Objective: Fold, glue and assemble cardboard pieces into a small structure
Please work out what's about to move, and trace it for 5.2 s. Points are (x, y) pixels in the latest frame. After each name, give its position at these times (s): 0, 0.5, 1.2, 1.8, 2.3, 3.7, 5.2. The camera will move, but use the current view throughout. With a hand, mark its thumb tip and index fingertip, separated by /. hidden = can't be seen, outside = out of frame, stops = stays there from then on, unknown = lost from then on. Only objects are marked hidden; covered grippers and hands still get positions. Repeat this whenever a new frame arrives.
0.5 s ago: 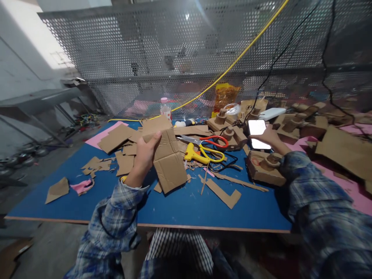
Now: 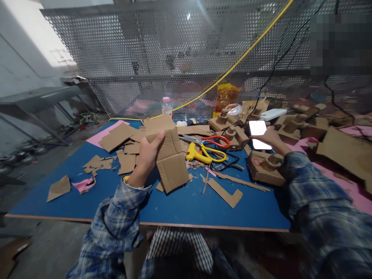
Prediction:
long creased cardboard strip: (167, 153) (174, 152) (216, 189) (224, 211) (211, 195) (217, 188) (199, 195)
small L-shaped cardboard scrap: (160, 186) (160, 186) (160, 186) (160, 186) (160, 186) (193, 185) (160, 173)
left hand: (165, 132)/(161, 131) (176, 141)/(174, 135) (178, 191)/(182, 172) (174, 205)/(169, 202) (192, 220)/(182, 194) (187, 186)/(188, 185) (157, 172)/(157, 163)

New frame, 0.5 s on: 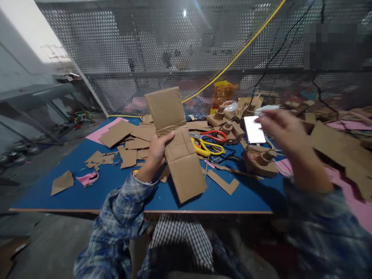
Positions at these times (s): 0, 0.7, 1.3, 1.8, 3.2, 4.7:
long creased cardboard strip: (176, 144) (216, 175) (223, 196) (211, 183) (216, 177) (200, 185)
small L-shaped cardboard scrap: (165, 174) (165, 174) (165, 174) (165, 174) (194, 174) (162, 165)
left hand: (178, 133)/(175, 128) (181, 178)/(185, 161) (177, 193)/(172, 191) (193, 206)/(184, 184) (188, 176)/(189, 176) (160, 163)/(159, 156)
right hand: (258, 120)/(258, 115) (228, 181)/(214, 167) (243, 182)/(234, 170) (209, 186)/(215, 174) (213, 188)/(212, 195) (217, 195)/(208, 181)

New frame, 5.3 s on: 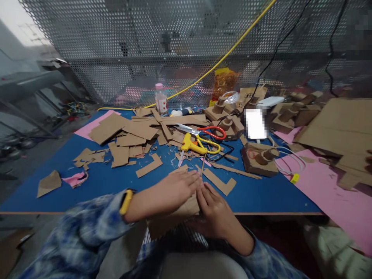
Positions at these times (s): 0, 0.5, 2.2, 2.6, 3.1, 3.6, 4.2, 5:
long creased cardboard strip: (177, 213) (181, 212) (196, 255) (200, 241) (175, 176) (169, 175) (173, 180) (172, 182)
left hand: (189, 189)/(199, 182) (198, 195)/(205, 181) outside (195, 246)/(199, 232) (169, 137)/(167, 145) (165, 139)/(162, 145) (169, 144)/(166, 151) (171, 146)/(168, 153)
right hand: (189, 220)/(195, 189) (200, 199)/(205, 192) outside (201, 247)/(191, 238) (270, 122)/(269, 113) (261, 133)/(258, 126) (262, 133)/(259, 128) (263, 133)/(261, 130)

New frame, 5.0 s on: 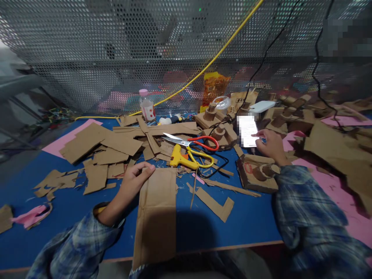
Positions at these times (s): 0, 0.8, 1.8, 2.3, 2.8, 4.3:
right hand: (257, 141)/(255, 137) (256, 141)/(254, 137) (262, 140)/(259, 133) (263, 138)/(262, 129) (264, 141)/(262, 127) (258, 142)/(254, 134)

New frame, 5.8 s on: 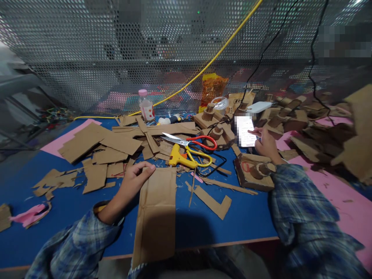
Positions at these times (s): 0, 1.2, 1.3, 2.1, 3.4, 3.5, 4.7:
long creased cardboard strip: (156, 215) (156, 214) (156, 214) (156, 214) (156, 218) (156, 220) (157, 227)
left hand: (156, 167)/(153, 174) (156, 167)/(153, 174) (155, 167)/(153, 174) (157, 167)/(153, 174) (158, 169)/(155, 175) (158, 169)/(155, 176) (161, 173)/(158, 179)
right hand: (256, 142)/(253, 131) (254, 140)/(252, 128) (253, 139)/(251, 127) (254, 143)/(248, 135) (244, 142)/(262, 127) (242, 143)/(260, 128) unknown

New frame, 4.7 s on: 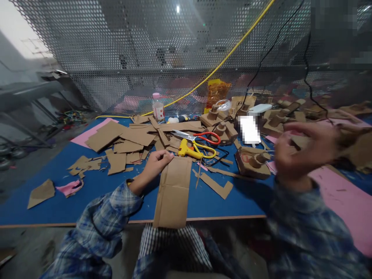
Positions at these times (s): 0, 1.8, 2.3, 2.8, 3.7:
long creased cardboard strip: (173, 191) (218, 169) (227, 166) (205, 179) (205, 179)
yellow hot glue gun: (188, 150) (189, 150) hidden hidden (212, 131)
left hand: (175, 156)/(171, 163) (188, 150)/(179, 152) unknown

